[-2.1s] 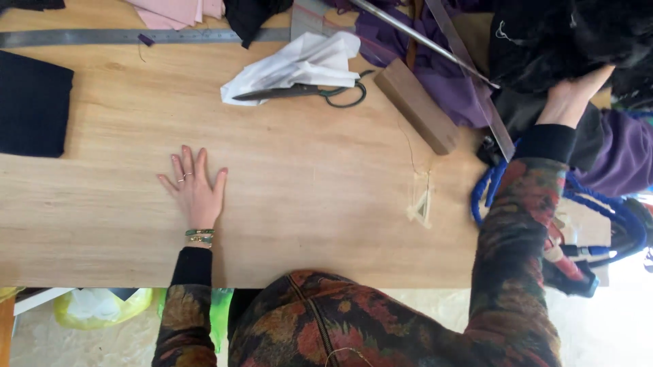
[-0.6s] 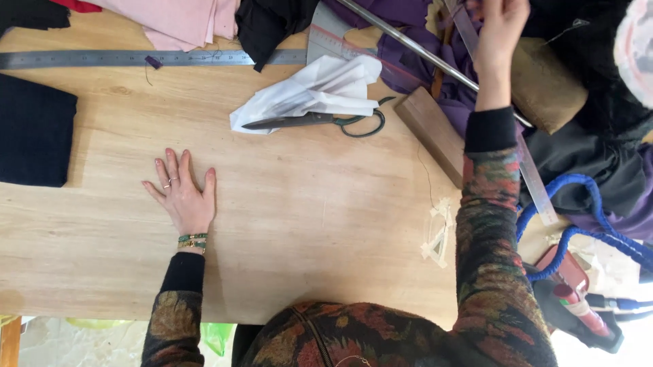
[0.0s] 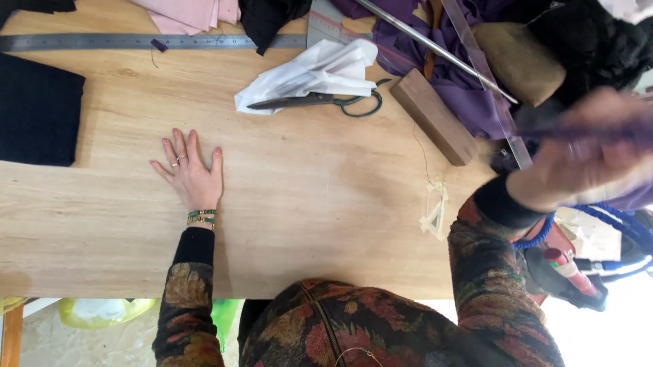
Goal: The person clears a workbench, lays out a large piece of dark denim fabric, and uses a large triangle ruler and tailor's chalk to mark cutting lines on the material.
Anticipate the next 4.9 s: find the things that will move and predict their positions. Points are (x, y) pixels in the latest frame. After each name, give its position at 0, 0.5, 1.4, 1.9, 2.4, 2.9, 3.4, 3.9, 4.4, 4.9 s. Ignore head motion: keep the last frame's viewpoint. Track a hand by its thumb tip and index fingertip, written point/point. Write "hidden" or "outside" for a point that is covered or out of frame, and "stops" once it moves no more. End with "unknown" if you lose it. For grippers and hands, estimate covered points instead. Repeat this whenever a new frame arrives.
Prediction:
purple fabric strip: (576, 133) (436, 189) (385, 97) (248, 94) (204, 65) (210, 131) (173, 85) (79, 310) (92, 305) hidden
small purple fabric scrap: (159, 45) (159, 45) (159, 45) (159, 45) (159, 45) (159, 45) (167, 78) hidden hidden hidden
left hand: (218, 149)/(193, 132) (215, 148)/(192, 131) (210, 150)/(189, 135) (222, 149)/(195, 130) (235, 152)/(202, 124) (194, 189)/(166, 168) (122, 290)/(120, 273) (55, 295)/(82, 280) (64, 306)/(77, 305) (44, 286)/(6, 289)
right hand: (623, 133)/(621, 135) (443, 173)/(448, 169) (397, 48)/(397, 45) (248, 92)/(241, 65) (203, 56)/(196, 48) (205, 126)/(202, 117) (176, 87)/(165, 84) (74, 316)/(63, 316) (106, 310)/(80, 300) (215, 217)/(214, 200)

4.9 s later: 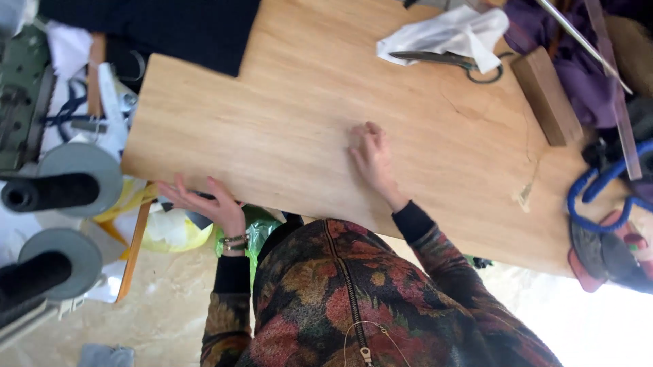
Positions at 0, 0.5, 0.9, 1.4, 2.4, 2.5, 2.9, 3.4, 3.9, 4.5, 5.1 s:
large dark denim fabric: (173, 29) (173, 29) (173, 29) (173, 29) (173, 29) (173, 29) (173, 29) (173, 29) (173, 29) (194, 17) (189, 26)
large tailor's scissors: (451, 60) (451, 60) (462, 18) outside outside stops
white cloth piece: (451, 35) (446, 32) outside outside outside stops
wooden block: (547, 97) (547, 97) (547, 97) (547, 97) (543, 89) (542, 87) (540, 89) (494, 42) outside outside outside
left hand: (210, 175)/(182, 171) (332, 131)/(316, 107) (336, 123)/(318, 100) (334, 119)/(316, 95) (274, 76)/(229, 63) (263, 57)/(212, 53) (243, 47)/(208, 37) (246, 50)/(215, 37) (254, 42)/(218, 36) (247, 65)/(241, 49) (208, 32)/(189, 28)
right hand: (351, 147)/(355, 129) (453, 68)/(460, 40) (462, 25)/(475, 2) outside (545, 103)/(564, 86) (546, 102)/(566, 85) (526, 91)/(570, 73) (496, 50)/(523, 17) outside (457, 84)/(464, 65) (388, 112)/(390, 95)

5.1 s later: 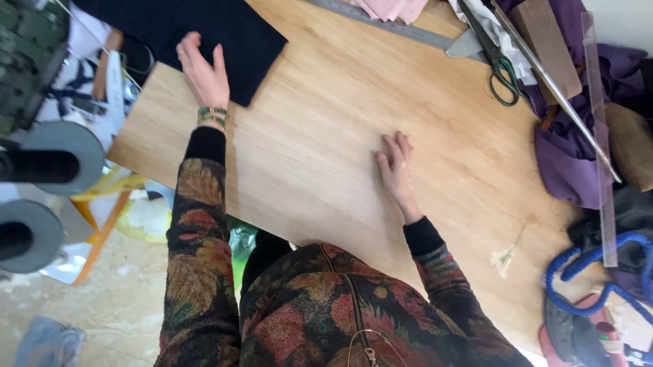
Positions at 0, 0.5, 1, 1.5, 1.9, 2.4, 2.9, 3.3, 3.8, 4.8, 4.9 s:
large dark denim fabric: (199, 36) (213, 26) (242, 32) (453, 179) (455, 170) (477, 195) (440, 177) (366, 154) (364, 158) (357, 156) (354, 155)
bunch of denim scraps: hidden hidden hidden hidden hidden hidden (475, 175) (475, 175) (407, 166) (458, 209) (458, 209)
checkered board with notebook: hidden outside outside outside (241, 22) stops
left hand: (217, 44)/(198, 37) outside outside outside (325, 107)/(310, 76) (426, 197)/(423, 156) (372, 146)/(381, 143) (334, 159)/(325, 127) (291, 122)/(288, 126) (248, 93)/(256, 86) (202, 73)/(197, 66)
right hand: (378, 153)/(383, 137) (229, 32)/(256, 0) (302, 72)/(308, 65) (477, 236)/(496, 240) (413, 212)/(459, 205) (521, 236)/(522, 233) (474, 248)/(502, 246) (371, 195)/(395, 161) (368, 196)/(378, 176) (470, 284)/(469, 290) (451, 284)/(439, 271)

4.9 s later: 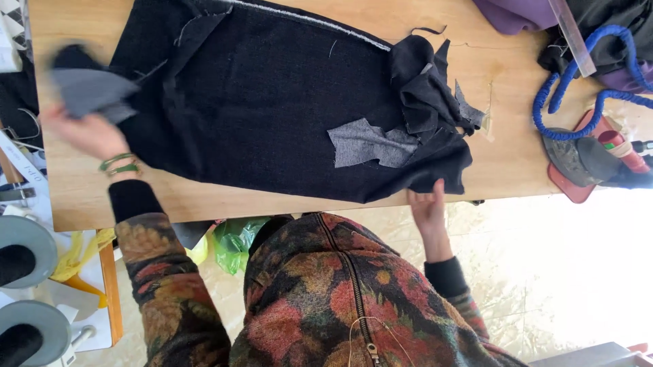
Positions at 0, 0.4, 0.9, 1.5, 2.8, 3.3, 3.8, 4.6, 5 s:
large dark denim fabric: (281, 107) (275, 105) (281, 102) (287, 108) (341, 8) (271, 80) (271, 94) (277, 115) (283, 106)
bunch of denim scraps: (416, 104) (416, 104) (482, 78) (536, 82) stops
left hand: (84, 108)/(71, 105) (168, 156)/(134, 171) (163, 152)/(165, 145) (157, 134)/(166, 140) outside (72, 142)/(90, 129) (87, 171)/(67, 183) (160, 133)/(133, 119) (84, 35)/(44, 23)
right hand: (442, 180)/(427, 174) (376, 180)/(383, 167) (532, 70)/(539, 59) (446, 202)/(453, 202) (618, 32)/(604, 5) (455, 156)/(460, 153) (462, 165)/(476, 158) (395, 136)/(406, 117) (397, 137)/(407, 119)

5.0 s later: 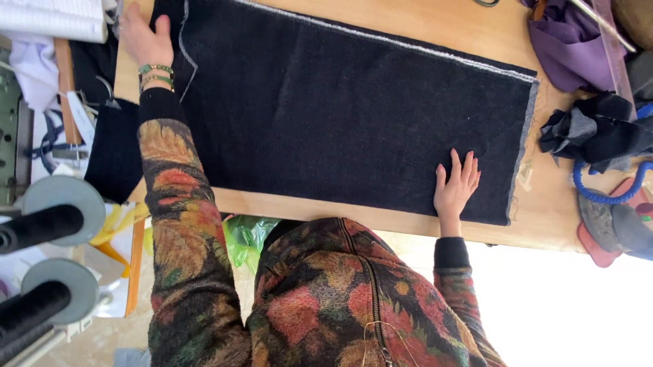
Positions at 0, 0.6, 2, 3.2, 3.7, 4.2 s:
large dark denim fabric: (332, 114) (334, 118) (344, 133) (358, 140) (334, 175) (351, 253)
left hand: (167, 16)/outside (244, 41)/(231, 8) (210, 35)/(207, 22) (114, 137)/(122, 130) unknown
right hand: (441, 165)/(454, 150) (470, 167)/(487, 156) (519, 97)/(531, 85) (572, 267)/(571, 260) outside/(630, 363) (538, 363)/(530, 358)

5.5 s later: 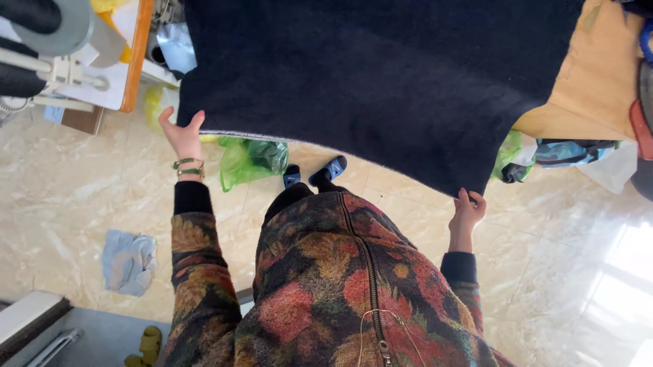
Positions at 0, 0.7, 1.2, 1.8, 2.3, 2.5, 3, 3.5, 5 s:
large dark denim fabric: (367, 76) (398, 77) (374, 81) (360, 8) outside outside outside outside outside
left hand: (206, 108)/(173, 105) (246, 102)/(246, 104) (196, 106)/(190, 107) outside unknown
right hand: (464, 188)/(473, 192) (451, 178)/(447, 180) (470, 197)/(481, 206) (634, 95)/(648, 81) outside outside outside outside outside

